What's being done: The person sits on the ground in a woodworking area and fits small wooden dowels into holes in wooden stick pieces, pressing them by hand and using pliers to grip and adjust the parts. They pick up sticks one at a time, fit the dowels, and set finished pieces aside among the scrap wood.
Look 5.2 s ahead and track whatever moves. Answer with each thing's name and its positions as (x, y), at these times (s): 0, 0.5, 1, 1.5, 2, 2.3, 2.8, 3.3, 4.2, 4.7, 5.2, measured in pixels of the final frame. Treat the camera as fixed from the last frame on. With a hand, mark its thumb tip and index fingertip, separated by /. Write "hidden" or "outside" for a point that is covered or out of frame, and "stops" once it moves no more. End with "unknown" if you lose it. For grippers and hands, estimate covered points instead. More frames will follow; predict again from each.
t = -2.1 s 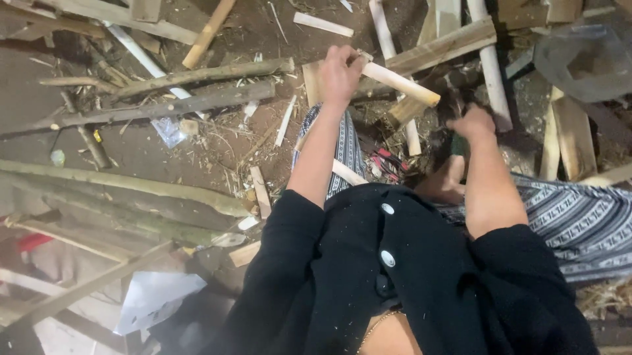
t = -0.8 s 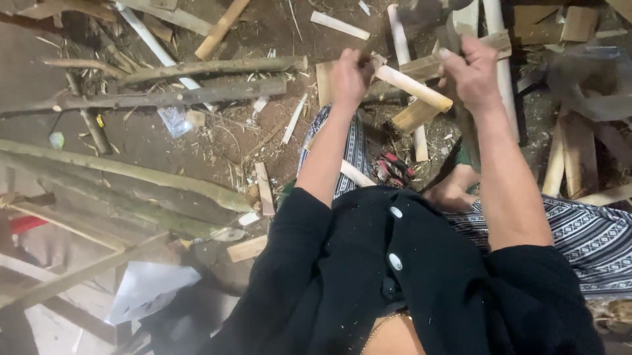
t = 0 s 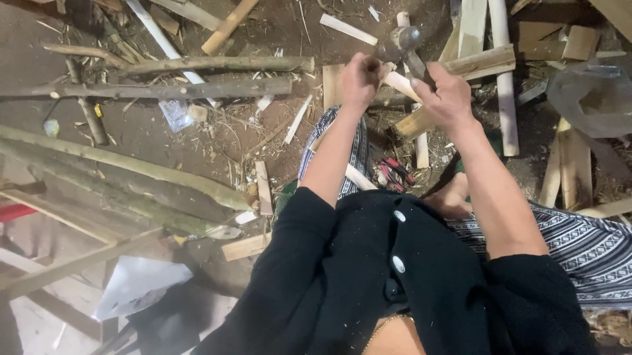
hammer: (415, 61) (421, 58) (481, 44) (490, 124) (493, 146) stops
wooden slat frame with two round legs: (397, 82) (397, 84) (408, 87) (410, 87) (410, 88) (389, 76) (369, 97) (370, 101) (350, 115) (320, 130) (326, 120)
left hand: (381, 70)/(378, 67) (382, 68)/(375, 67) (389, 68)/(384, 70) (389, 69)/(386, 66) (388, 72)/(388, 67) (388, 78)/(377, 62) (349, 113)/(330, 97) (341, 138)/(324, 119) (313, 143)/(300, 133) (380, 100)/(365, 93) (389, 95)/(384, 83)
right hand: (417, 84)/(422, 75) (420, 78)/(421, 78) (469, 65)/(473, 60) (488, 133)/(499, 125) (486, 108)/(487, 101) (399, 99)/(407, 56) (412, 94)/(406, 53) (420, 92)/(416, 51) (395, 116)/(400, 76) (400, 119)/(399, 82) (393, 115)/(402, 81)

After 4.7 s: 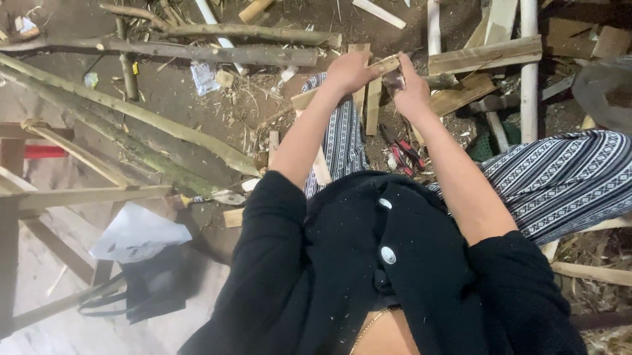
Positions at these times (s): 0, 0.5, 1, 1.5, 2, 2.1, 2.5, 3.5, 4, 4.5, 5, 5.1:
hammer: (495, 124) (495, 124) (495, 124) (495, 124) (495, 124) (495, 124) (495, 124) (495, 124) (495, 124) (476, 116) (462, 46) (440, 36)
wooden slat frame with two round legs: (318, 95) (326, 87) (327, 87) (328, 89) (329, 87) (328, 87) (332, 88) stops
left hand: (381, 69)/(367, 62) (391, 65)/(388, 53) (390, 66)/(387, 54) (388, 69)/(386, 60) (384, 67)/(391, 47) (383, 65)/(393, 47) (386, 64)/(385, 60) (389, 66)/(387, 71) stops
right hand: (399, 90)/(402, 51) (394, 87)/(406, 52) (393, 90)/(406, 51) (404, 67)/(398, 47) (403, 59)/(397, 54) (404, 59)/(396, 53) (402, 58)/(395, 53) (487, 94)/(488, 93) (481, 140)/(490, 128) (480, 135)/(487, 133) (465, 78)/(463, 77) (447, 70)/(444, 63)

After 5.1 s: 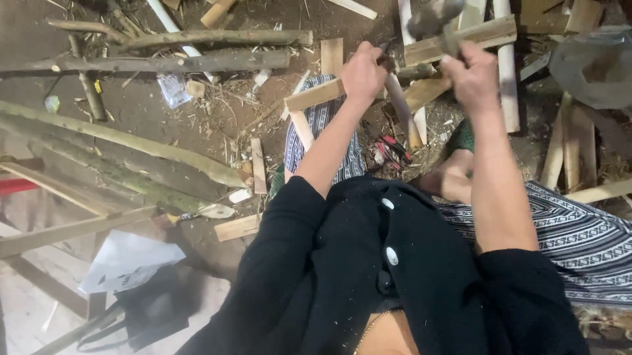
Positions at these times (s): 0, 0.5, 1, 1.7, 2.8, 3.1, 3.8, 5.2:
hammer: (449, 37) (406, 56) (405, 64) (477, 105) (466, 127) stops
wooden slat frame with two round legs: (328, 91) (328, 91) (327, 91) (327, 89) (328, 88) (328, 90) (338, 84) (300, 133)
left hand: (383, 62)/(382, 62) (383, 57)/(380, 61) (382, 54)/(381, 66) (388, 57)/(388, 53) (387, 62)/(387, 64) (384, 57)/(382, 58) (299, 105)/(299, 99) (256, 177)/(249, 175)
right hand: (447, 60)/(443, 52) (419, 75)/(417, 54) (417, 80)/(417, 64) (477, 115)/(490, 108) (399, 87)/(395, 56) (398, 83)/(396, 54) (393, 84)/(392, 53) (363, 103)/(363, 64)

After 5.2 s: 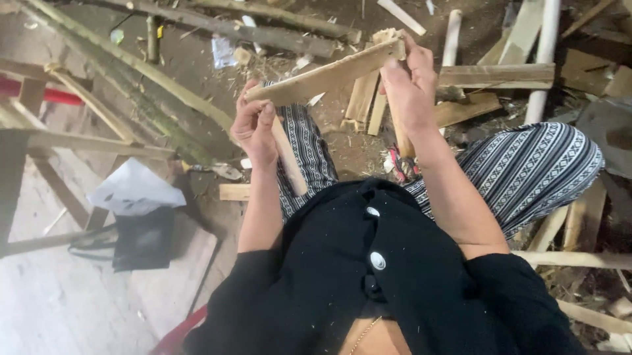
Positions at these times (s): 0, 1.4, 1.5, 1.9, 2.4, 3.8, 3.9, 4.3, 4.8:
wooden slat frame with two round legs: (326, 79) (340, 87) (339, 84) (336, 84) (334, 95) (345, 93) (348, 95) (346, 89) (344, 86)
left hand: (274, 109)/(269, 105) outside outside outside (239, 35)/(244, 40) (260, 133)/(261, 134) (261, 136)/(258, 143) (261, 144)/(258, 147) (261, 135)/(256, 140)
right hand: (389, 67)/(398, 34) (397, 81)/(408, 64) (396, 76)/(406, 59) (392, 79)/(403, 61) (391, 84)/(397, 62) (396, 77)/(392, 67) (398, 79)/(394, 72) (395, 76)/(388, 72) (394, 76)/(396, 63)

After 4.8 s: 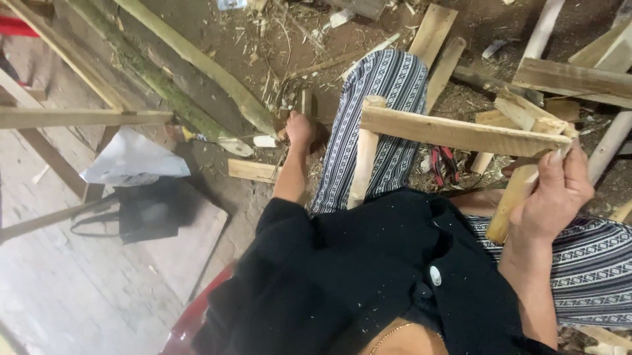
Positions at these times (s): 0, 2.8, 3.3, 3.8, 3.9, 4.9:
wooden slat frame with two round legs: (464, 134) hidden (450, 120) (433, 110) (427, 107) (427, 99)
short flat wood scrap: (307, 104) hidden hidden hidden hidden (480, 24)
left hand: (308, 118)/(302, 121) (290, 128)/(294, 127) (290, 149)/(291, 149) (286, 171)/(287, 172) (281, 177)/(282, 180) (478, 168)/(476, 166)

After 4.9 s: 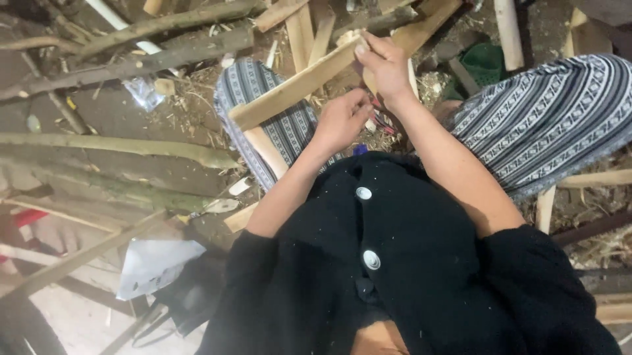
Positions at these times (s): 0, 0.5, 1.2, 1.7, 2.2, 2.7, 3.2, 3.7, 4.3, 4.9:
wooden slat frame with two round legs: (299, 87) (304, 83) (289, 86) (290, 87) (290, 87) (290, 85) (312, 74) (295, 84) (293, 86) (297, 79)
left hand: (367, 113)/(367, 112) (357, 89)/(360, 86) (344, 46)/(339, 37) (345, 42)/(341, 32) (344, 39)/(338, 33) (346, 38)/(339, 32) (371, 75)/(373, 72) (352, 42)/(348, 36) (350, 43)/(349, 37) (353, 46)/(349, 30)
right hand: (360, 53)/(361, 35) (363, 54)/(366, 41) (365, 49)/(362, 38) (364, 48)/(364, 37) (361, 48)/(367, 36) (364, 47)/(367, 37) (367, 50)/(375, 37) (364, 49)/(366, 39) (377, 45)/(368, 39) (372, 49)/(370, 34)

